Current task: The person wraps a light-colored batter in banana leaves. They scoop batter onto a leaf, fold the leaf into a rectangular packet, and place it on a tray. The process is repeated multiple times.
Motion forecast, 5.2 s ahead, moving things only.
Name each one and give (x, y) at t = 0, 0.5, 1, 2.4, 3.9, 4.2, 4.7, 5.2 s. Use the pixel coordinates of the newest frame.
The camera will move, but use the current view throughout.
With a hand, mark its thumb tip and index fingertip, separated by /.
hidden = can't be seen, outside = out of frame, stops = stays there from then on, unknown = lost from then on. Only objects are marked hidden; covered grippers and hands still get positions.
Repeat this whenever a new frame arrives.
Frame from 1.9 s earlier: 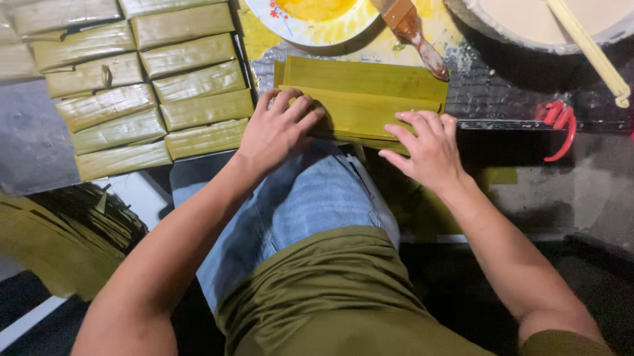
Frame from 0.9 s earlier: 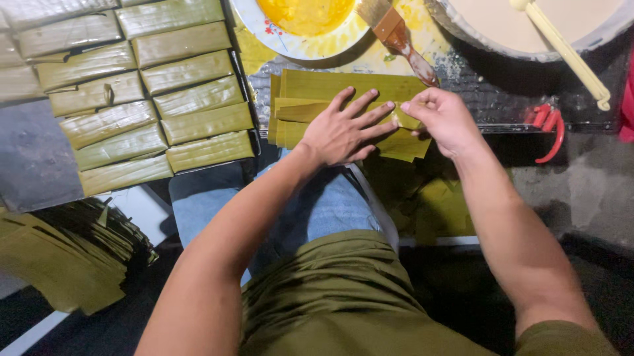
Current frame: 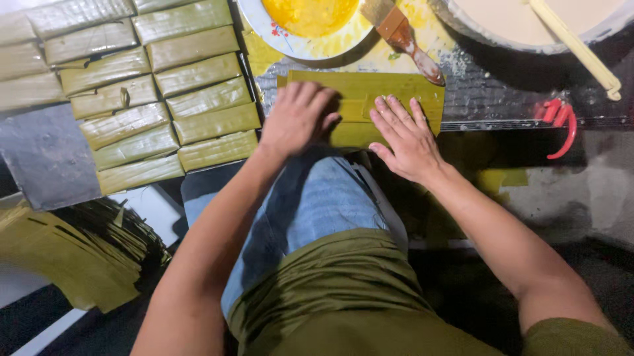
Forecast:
banana leaf packet: (349, 110) (346, 113) (343, 108) (317, 119) (18, 100) stops
banana leaf packet: (362, 87) (362, 87) (362, 87) (362, 87) (346, 98) (352, 92) (346, 93) (357, 95)
wooden-handled pastry brush: (401, 36) (401, 36) (401, 36) (401, 36) (379, 18) (379, 14) (330, 14) (382, 93)
left hand: (333, 115)/(333, 92) (327, 119)/(313, 94) (314, 99)/(293, 93) (325, 111)/(323, 98) (303, 111)/(276, 75) (290, 81)/(285, 78) (292, 83)/(280, 70) (291, 81)/(288, 74)
right hand: (373, 145)/(373, 110) (379, 127)/(378, 124) (375, 133)/(369, 108) (356, 114)/(349, 92) (398, 33)/(398, 18) (388, 41)/(394, 20) (344, 32)/(343, 26) (404, 103)/(395, 97)

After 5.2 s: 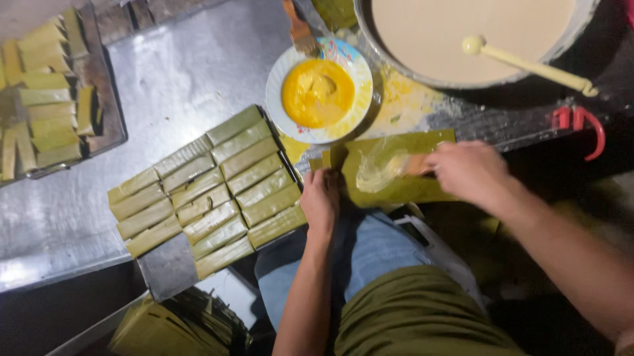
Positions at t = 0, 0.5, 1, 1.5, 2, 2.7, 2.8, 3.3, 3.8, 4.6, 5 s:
banana leaf packet: (394, 170) (403, 167) (400, 171) (391, 175) (380, 181) (378, 179) (378, 181) (382, 176) (368, 176) (362, 176) (371, 173)
wooden-handled pastry brush: (416, 165) (390, 112) stops
pale yellow plastic scoop: (530, 66) (530, 66) (520, 55) (428, 170) (502, 85) (559, 80) stops
left hand: (334, 172)/(331, 167) (334, 172)/(330, 164) (337, 166)/(332, 162) (331, 167)/(326, 166) (335, 165)/(334, 162) (334, 199)/(336, 186) (340, 208)/(339, 187) (339, 176)/(334, 173) (388, 202)/(404, 180) (344, 178)/(327, 170) (350, 165)/(344, 153)
right hand: (441, 168)/(432, 164) (446, 97)/(438, 86) (541, 66)/(531, 65) (456, 181)/(454, 170) (541, 115)/(523, 107) (407, 195)/(409, 190) (406, 207)/(404, 190) (420, 175)/(435, 171) (406, 164)/(410, 167) (391, 205)/(386, 171) (392, 204)/(387, 170)

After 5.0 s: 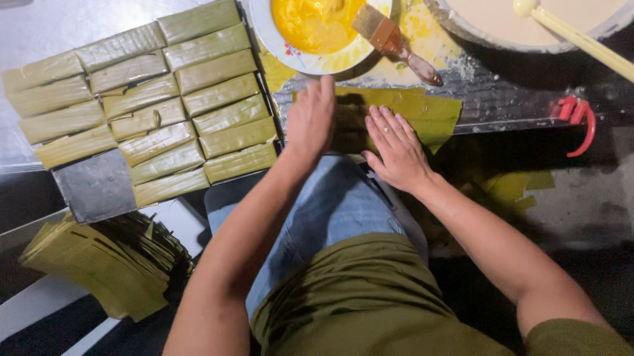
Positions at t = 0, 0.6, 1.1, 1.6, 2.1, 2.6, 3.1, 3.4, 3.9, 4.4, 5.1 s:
banana leaf packet: (351, 118) (352, 119) (353, 109) (228, 130) (102, 144) (90, 171) stops
banana leaf packet: (416, 111) (416, 111) (416, 111) (416, 111) (416, 111) (387, 128) (373, 119) (386, 116) (379, 114) (393, 126) (386, 120)
wooden-handled pastry brush: (394, 44) (394, 44) (394, 44) (394, 44) (394, 44) (364, 57) (343, 39) (369, 132) (382, 50) (370, 49) (370, 49)
pale yellow plastic scoop: (577, 38) (577, 38) (577, 38) (577, 38) (577, 38) (577, 38) (577, 38) (577, 38) (577, 38) (565, 24) (544, 26)
left hand: (328, 105)/(324, 89) (327, 130)/(336, 102) (336, 114)/(332, 115) (181, 136)/(174, 104) (57, 161)/(43, 147) (312, 148)/(285, 112) (311, 130)/(275, 96) (298, 113)/(293, 106) (303, 108)/(296, 110) (332, 116)/(325, 112) (316, 108)/(308, 114)
right hand: (366, 155)/(368, 118) (366, 152)/(369, 117) (362, 141)/(356, 116) (240, 138)/(235, 123) (95, 156)/(84, 151) (369, 80)/(370, 49) (367, 55)/(361, 41) (392, 137)/(385, 123) (407, 73)/(404, 52) (608, 59)/(612, 41) (571, 30)/(570, 26)

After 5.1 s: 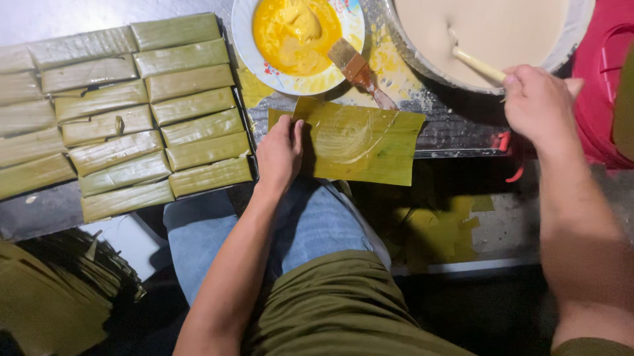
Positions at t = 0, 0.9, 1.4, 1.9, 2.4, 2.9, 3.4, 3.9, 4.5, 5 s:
banana leaf packet: (357, 141) (350, 139) (342, 136) (338, 134) (341, 132) (329, 133) (317, 131) (322, 129) (330, 126) (332, 128)
pale yellow plastic scoop: (490, 71) (496, 85) (502, 82) stops
left hand: (301, 122)/(292, 127) (310, 112)/(300, 111) (297, 130)/(304, 120) (303, 139)/(294, 141) (311, 125)/(304, 114) (360, 168)/(372, 138) (347, 141)/(347, 127) (299, 123)/(282, 121) (306, 139)/(316, 116) (310, 141)/(317, 125)
right hand: (509, 77)/(507, 74) (508, 116)/(500, 107) (379, 127)/(381, 125) (380, 142)/(384, 141) (378, 135)/(391, 134) (382, 128)/(384, 129) (361, 142)/(362, 120) (342, 160)/(348, 125) (342, 159)/(346, 124) (345, 155)/(345, 127)

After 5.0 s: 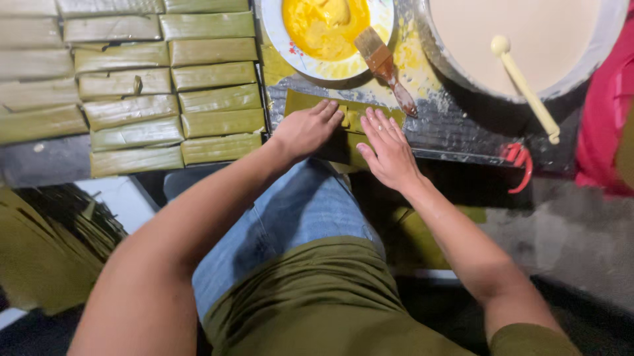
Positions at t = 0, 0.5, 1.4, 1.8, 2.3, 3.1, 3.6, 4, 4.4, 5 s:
banana leaf packet: (350, 119) (222, 125) (60, 124) (37, 147) stops
banana leaf packet: (345, 141) (345, 141) (345, 141) (345, 141) (336, 141) (338, 127) (335, 137) (360, 142) (344, 131) (349, 123)
wooden-handled pastry brush: (384, 68) (384, 68) (384, 68) (371, 67) (352, 65) (355, 132) (359, 62) stops
pale yellow plastic scoop: (526, 89) (526, 89) (526, 89) (526, 89) (526, 89) (526, 89) (526, 89) (509, 67) (477, 67) (365, 132)
left hand: (326, 130)/(335, 115) (205, 123)/(209, 100) (57, 114)/(20, 92) (121, 111)/(100, 96) (278, 130)/(271, 112) (284, 110)/(282, 109) (291, 124)/(294, 112) (314, 136)/(328, 116) (300, 110)/(296, 107) (299, 103)/(294, 104)
right hand: (361, 147)/(364, 119) (254, 131)/(250, 114) (72, 132)/(60, 124) (311, 84)/(312, 69) (366, 86)/(363, 72) (375, 145)/(367, 133) (465, 99)/(478, 82) (526, 96)/(528, 79) (487, 78)/(484, 72) (383, 145)/(384, 138)

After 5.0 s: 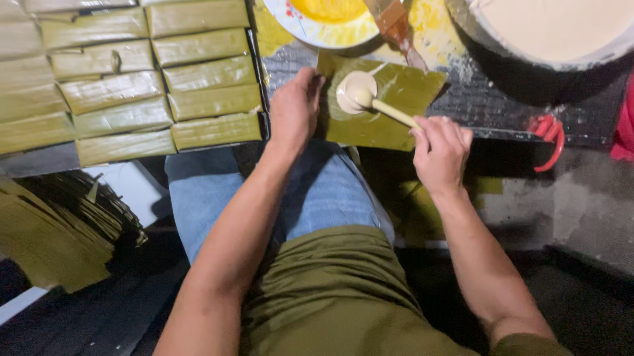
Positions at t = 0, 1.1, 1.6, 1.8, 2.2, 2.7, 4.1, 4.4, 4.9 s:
banana leaf packet: (376, 102) (367, 113) (364, 103) (348, 106) (347, 106) (356, 102) (341, 98) (342, 98) (350, 96)
pale yellow plastic scoop: (398, 116) (587, 54) stops
left hand: (320, 82)/(315, 84) (320, 139)/(327, 116) (330, 102)/(330, 89) (373, 135)/(391, 108) (377, 135)/(389, 109) (339, 113)/(333, 80) (308, 89)/(292, 88) (307, 87)/(290, 86) (321, 118)/(324, 91)
right hand: (418, 131)/(420, 122) (389, 143)/(394, 127) (392, 105)/(408, 99) (395, 109)/(405, 93) (393, 98)/(391, 99) (367, 141)/(378, 97) stops

